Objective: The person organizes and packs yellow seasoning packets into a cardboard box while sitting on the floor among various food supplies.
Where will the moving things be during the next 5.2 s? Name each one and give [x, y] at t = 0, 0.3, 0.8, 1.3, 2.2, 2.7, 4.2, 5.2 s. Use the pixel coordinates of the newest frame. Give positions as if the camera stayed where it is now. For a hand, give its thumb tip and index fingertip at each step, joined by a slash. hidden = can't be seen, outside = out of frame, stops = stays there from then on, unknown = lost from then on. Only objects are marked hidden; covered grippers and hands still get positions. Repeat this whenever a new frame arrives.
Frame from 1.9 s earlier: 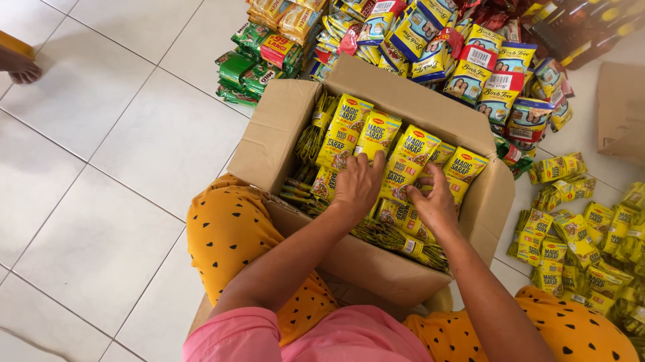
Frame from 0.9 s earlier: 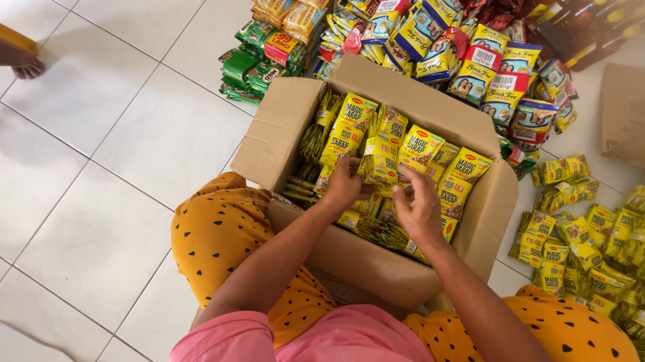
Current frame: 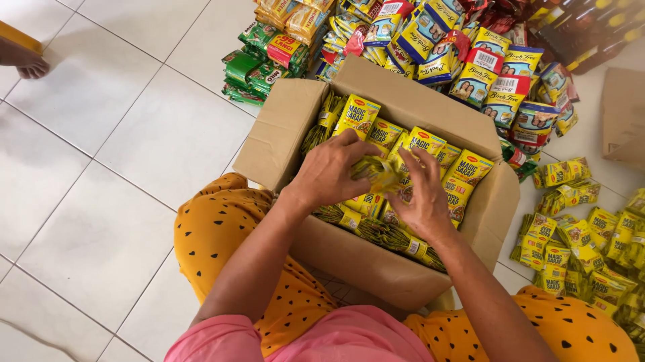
yellow Magic Sarap packet bundle: [377, 173] [376, 184] [392, 148] [380, 150] [390, 165] stops
left hand: [369, 180]/[374, 149] [387, 160]/[379, 115] [370, 179]/[361, 153] [362, 175]/[355, 160] [381, 202]/[385, 195] [381, 199]/[400, 182] [573, 286]/[567, 261] [518, 257]/[500, 235]
right hand: [388, 195]/[403, 150] [375, 203]/[382, 187] [385, 180]/[396, 156] [376, 192]/[382, 169] [417, 197]/[432, 176] [410, 182]/[426, 153] [636, 283]/[626, 270] [516, 253]/[519, 259]

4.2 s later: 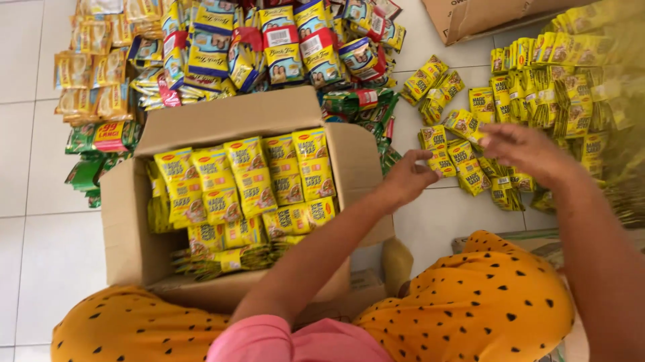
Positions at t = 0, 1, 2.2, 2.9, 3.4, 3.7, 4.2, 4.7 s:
yellow Magic Sarap packet bundle: [437, 151] [431, 143] [395, 176] [287, 184] [289, 178] [287, 178] [295, 172] [301, 178]
left hand: [441, 178]/[433, 156] [432, 165]/[412, 155] [364, 224]/[348, 150] [298, 220]/[250, 177] [303, 217]/[252, 178] [298, 212]/[260, 185] [310, 216]/[259, 177] [286, 201]/[280, 184]
right hand: [485, 142]/[481, 133] [428, 163]/[437, 165] [417, 182]/[408, 146] [279, 199]/[282, 175] [280, 183]/[289, 162] [277, 189]/[282, 165] [292, 172]/[298, 149] [300, 162]/[292, 155]

